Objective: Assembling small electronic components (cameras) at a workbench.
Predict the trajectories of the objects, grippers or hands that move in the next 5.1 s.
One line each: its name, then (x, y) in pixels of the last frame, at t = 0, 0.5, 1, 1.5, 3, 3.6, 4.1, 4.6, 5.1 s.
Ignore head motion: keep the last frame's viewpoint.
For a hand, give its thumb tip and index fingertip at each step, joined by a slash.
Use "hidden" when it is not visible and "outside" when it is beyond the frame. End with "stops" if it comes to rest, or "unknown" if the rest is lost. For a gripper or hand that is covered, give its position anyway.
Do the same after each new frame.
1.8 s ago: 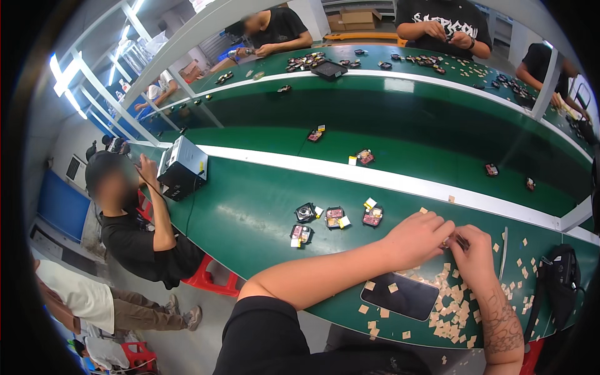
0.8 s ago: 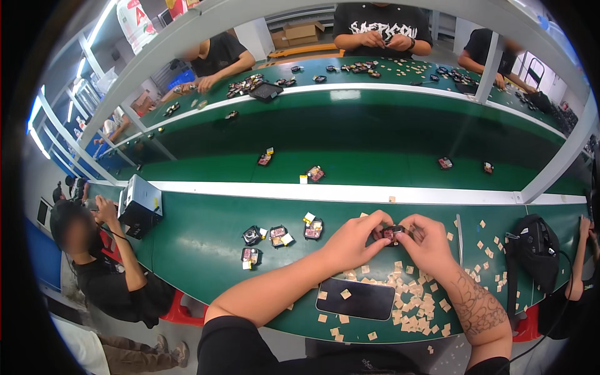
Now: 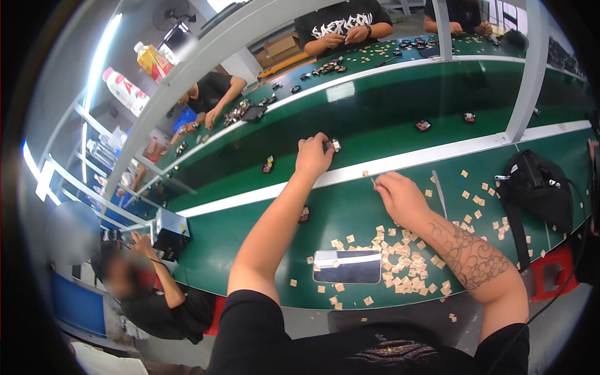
black camera module with red circuit board: (333, 145) (410, 127) stops
black camera module with red circuit board: (309, 169) (313, 166) (366, 202) (368, 206) (374, 211) (371, 207) (373, 207) (369, 209) (368, 209)
metal tweezers: (377, 184) (376, 190) (376, 195) (375, 201) (393, 192) (394, 197) (383, 200) stops
left hand: (329, 152)/(325, 142) (318, 170)/(315, 153) (360, 209)/(370, 190) (363, 216)/(361, 180) (368, 221)/(370, 196) (365, 218)/(365, 208) (367, 219)/(366, 208) (366, 219)/(362, 205) (367, 218)/(363, 203)
right hand: (378, 186)/(378, 184) (370, 192)/(369, 193) (382, 187)/(376, 182) (384, 202)/(378, 196) (378, 200)/(374, 191) (384, 204)/(380, 199) (380, 204)/(374, 198) stops

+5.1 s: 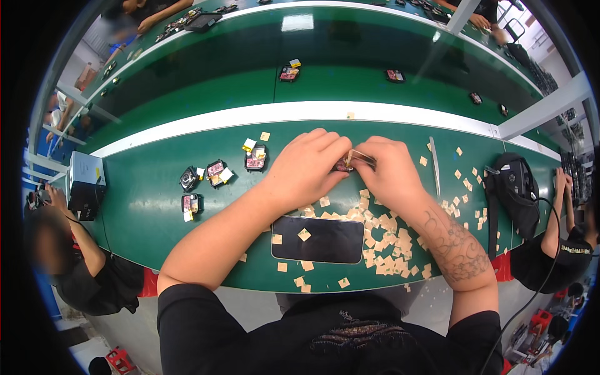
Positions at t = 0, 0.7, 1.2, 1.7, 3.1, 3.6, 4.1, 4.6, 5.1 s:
black camera module with red circuit board: (344, 163) (334, 157) (263, 79) hidden (367, 82) stops
black camera module with red circuit board: (290, 73) (290, 73) (290, 73) (359, 68) (352, 152) (362, 154) (359, 159) (359, 163) (352, 159)
metal tweezers: (364, 158) (359, 157) hidden hidden (366, 157) (369, 160) (369, 155) (381, 156) (369, 154)
left hand: (342, 174)/(344, 155) (338, 166)/(337, 148) (268, 80)/(260, 67) (323, 75)/(311, 48) (340, 167)/(355, 129) (340, 168)/(355, 135) (344, 175)/(350, 134) (344, 177)/(348, 163) (346, 177)/(349, 166)
right hand: (356, 161)/(353, 154) (350, 161)/(350, 149) (350, 149)/(347, 147) (358, 143)/(355, 141) (359, 159)/(360, 153) (362, 159)/(363, 153) (359, 156)/(360, 143) (367, 162)/(364, 157) (366, 159)/(359, 149)

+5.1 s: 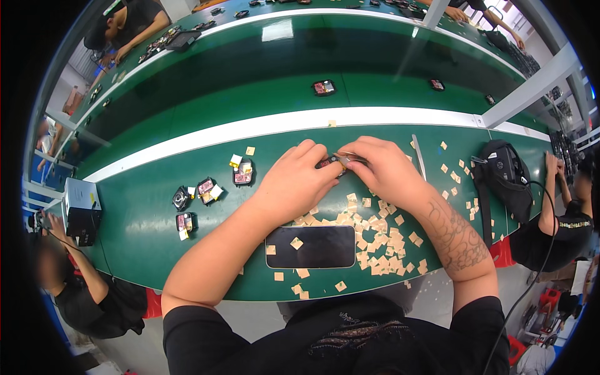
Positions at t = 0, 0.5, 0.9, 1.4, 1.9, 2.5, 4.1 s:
black camera module with red circuit board: (332, 166) (335, 169) (334, 170) (333, 170) (332, 166) (322, 153) (352, 81)
black camera module with red circuit board: (244, 172) (244, 172) (244, 172) (244, 172) (244, 172) (244, 172) (319, 161)
left hand: (333, 182)/(335, 171) (332, 184)/(332, 168) (332, 183)/(330, 165) (330, 184)/(325, 168) (327, 180)/(320, 165) (296, 159)/(295, 144) (301, 165)/(312, 133)
right hand: (351, 163)/(343, 154) (345, 169)/(339, 157) (345, 168)/(339, 157) (344, 165)/(337, 156) (345, 160)/(339, 144) (320, 159)/(322, 145) (321, 139)/(318, 141)

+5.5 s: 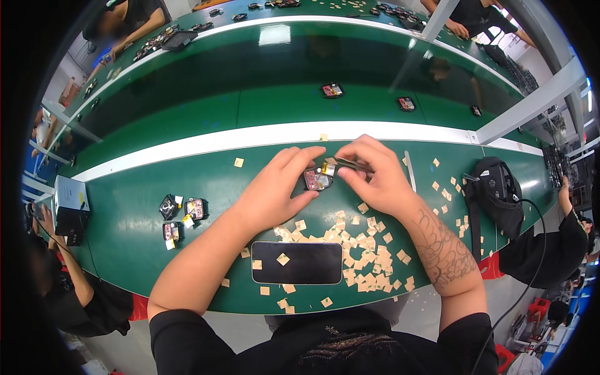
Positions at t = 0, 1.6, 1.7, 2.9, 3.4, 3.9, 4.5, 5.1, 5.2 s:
black camera module with red circuit board: (318, 178) (323, 187) (323, 187) (317, 187) (361, 183) (311, 117) (304, 91) stops
black camera module with red circuit board: (195, 209) (195, 209) (195, 209) (195, 209) (195, 209) (194, 208) (193, 207) (317, 176) (313, 178)
metal tweezers: (352, 165) (343, 177) (343, 178) (333, 174) (329, 172) (315, 151) (324, 159) (346, 160) (343, 162)
left hand: (314, 195)/(325, 152) (313, 198)/(316, 187) (313, 198)/(317, 187) (313, 197)/(314, 165) (307, 183)/(306, 157) (261, 112)/(253, 95) (192, 216)/(193, 182) (310, 202)/(314, 154) (309, 204)/(311, 152)
right hand: (344, 174)/(338, 159) (335, 182)/(329, 173) (335, 182)/(328, 174) (326, 183)/(322, 175) (321, 176)/(320, 167) (318, 164)/(316, 152) (327, 163)/(320, 155) (341, 161)/(330, 149) (339, 165)/(328, 154)

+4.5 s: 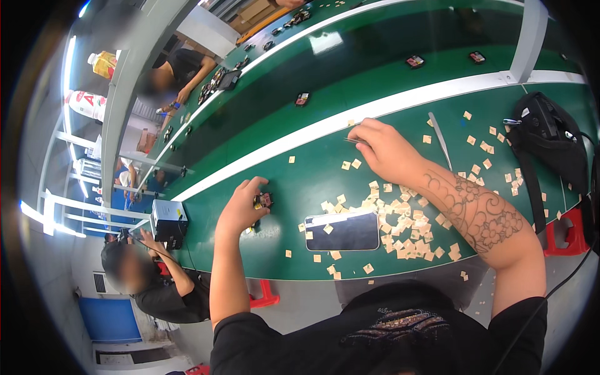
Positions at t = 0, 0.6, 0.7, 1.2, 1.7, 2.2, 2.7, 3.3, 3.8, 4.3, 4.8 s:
black camera module with red circuit board: (264, 201) (354, 158) (352, 160) (356, 164) (355, 168) (357, 171) (359, 172) (354, 173) (351, 167) stops
metal tweezers: (356, 142) (372, 137) (370, 140) (367, 160) (376, 149) (377, 149) (388, 153) (378, 163) (382, 159) (388, 155) (387, 153)
left hand: (268, 209)/(265, 183) (356, 182)/(347, 140) (355, 183)/(344, 139) (360, 177)/(356, 144) (357, 183)/(352, 149) (356, 186)/(350, 159) (358, 187)/(359, 177) (358, 182)/(355, 167) (358, 181)/(353, 161) stops
right hand: (360, 145)/(351, 139) (369, 139)/(355, 132) (368, 143)/(355, 137) (377, 163)/(372, 157) (370, 152)/(365, 141) (368, 161)/(361, 151) (381, 165)/(367, 157) (373, 169)/(363, 158) (369, 171)/(365, 158) (372, 171)/(370, 156) (373, 169)/(374, 158)

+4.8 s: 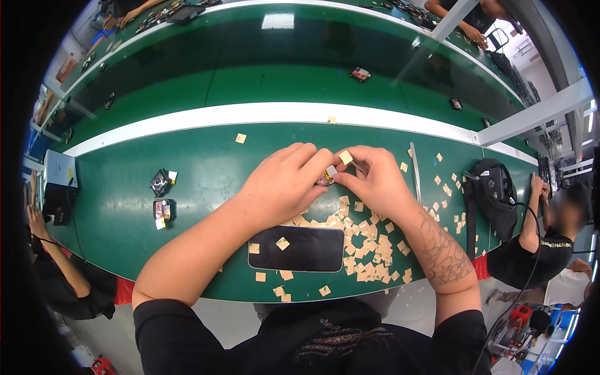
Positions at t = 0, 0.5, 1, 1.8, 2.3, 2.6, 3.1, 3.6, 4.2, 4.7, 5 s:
black camera module with red circuit board: (327, 176) (327, 175) (332, 177) (263, 80) (299, 76) stops
black camera module with yellow-white battery: (161, 182) (161, 182) (161, 182) (161, 182) (161, 182) (178, 161) (304, 160) (313, 167) (316, 174) (312, 172) (323, 176)
metal tweezers: (358, 165) (355, 167) (345, 159) (355, 148) (343, 144) (342, 148) (340, 155) (338, 162) (357, 154) (331, 170) (331, 176)
left hand: (322, 191)/(327, 165) (321, 191)/(325, 163) (317, 189)/(322, 166) (248, 87)/(247, 72) (160, 188)/(155, 152) (168, 170)/(168, 152) (289, 170)/(284, 151) (306, 193)/(310, 152) (319, 189)/(327, 152) (307, 186)/(318, 152) (310, 187)/(329, 156)
right hand: (337, 177)/(340, 166) (336, 177)/(335, 164) (331, 168)/(334, 161) (341, 142)/(344, 147) (338, 144)/(334, 142) (324, 145)/(320, 144) (338, 148)/(335, 146) (336, 164)/(330, 160) (354, 153)/(344, 147) (336, 176)/(331, 165) (338, 183)/(335, 175)

